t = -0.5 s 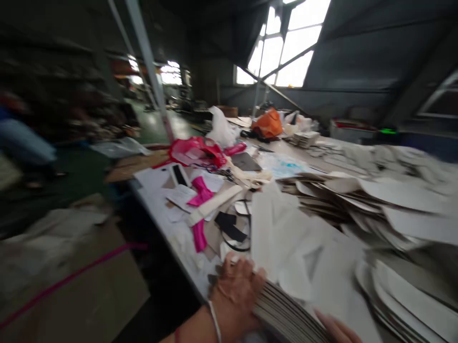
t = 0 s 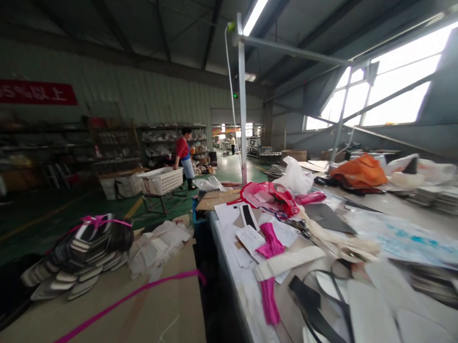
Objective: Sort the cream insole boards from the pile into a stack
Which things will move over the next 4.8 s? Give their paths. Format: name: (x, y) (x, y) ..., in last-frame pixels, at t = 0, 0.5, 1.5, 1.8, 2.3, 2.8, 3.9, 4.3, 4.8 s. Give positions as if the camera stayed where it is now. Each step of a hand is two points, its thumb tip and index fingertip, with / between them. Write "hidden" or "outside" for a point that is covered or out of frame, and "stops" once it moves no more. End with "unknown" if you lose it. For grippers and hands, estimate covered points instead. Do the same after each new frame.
cream insole board: (372, 314) (372, 314) (372, 314) (372, 314) (372, 314) (372, 314) (352, 298) (342, 291) (342, 291)
cream insole board: hidden outside outside outside outside outside (401, 294) (393, 333) (393, 333)
cream insole board: hidden hidden hidden hidden hidden outside (385, 333) outside outside

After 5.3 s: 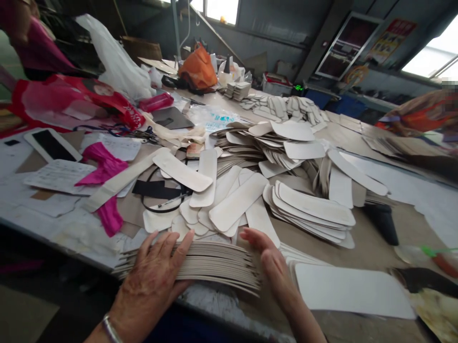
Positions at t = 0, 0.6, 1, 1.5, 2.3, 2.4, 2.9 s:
thick stack of cream insole boards: (197, 262) (190, 252) (189, 262) (194, 260) (203, 260) stops
left hand: (184, 266)/(193, 231) (130, 268)/(147, 232) (172, 279)/(167, 235) (187, 268)/(189, 237) (188, 265)/(186, 240) (187, 266)/(186, 239) (183, 266)/(185, 241)
right hand: (253, 252)/(239, 234) (239, 265)/(239, 244) (248, 252)/(238, 246) (272, 303)/(268, 280) (261, 309)/(258, 290) (262, 309)/(259, 293) (258, 309)/(260, 283)

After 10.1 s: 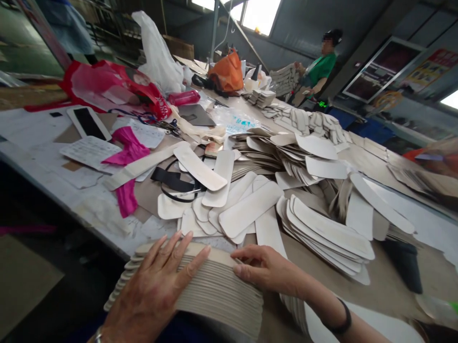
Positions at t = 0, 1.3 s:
cream insole board: (204, 250) (244, 217)
right hand: (237, 268)/(228, 262) (244, 279)/(238, 265)

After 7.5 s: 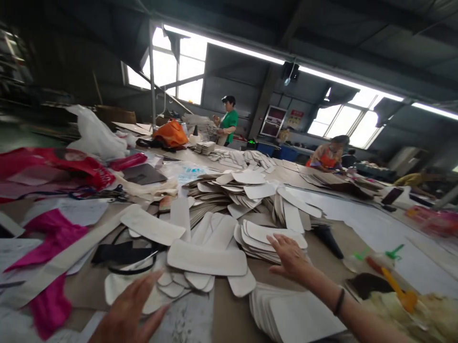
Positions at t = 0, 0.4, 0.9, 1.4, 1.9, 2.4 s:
fanned stack of cream insole boards: (268, 240) (268, 238) (274, 234) (271, 222) (255, 245) (215, 222)
left hand: (175, 298)/(172, 268) (198, 277)/(199, 259) (190, 285)/(193, 265) (184, 293)/(185, 271) (172, 309)/(172, 284) (201, 315)/(191, 280)
right hand: (272, 268)/(266, 240) (272, 259)/(264, 233) (266, 239)/(264, 230) (267, 234)/(268, 226) (260, 253)/(257, 243) (233, 257)/(237, 245)

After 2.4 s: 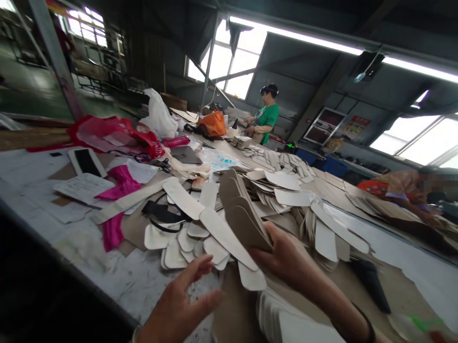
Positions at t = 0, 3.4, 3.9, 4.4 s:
fanned stack of cream insole boards: (242, 212) hidden hidden (120, 305)
cream insole board: (228, 238) (248, 237) (240, 239) (261, 241)
right hand: (252, 251)/(259, 242) (236, 227)/(242, 227) (229, 230)/(234, 232) (250, 223)/(252, 229)

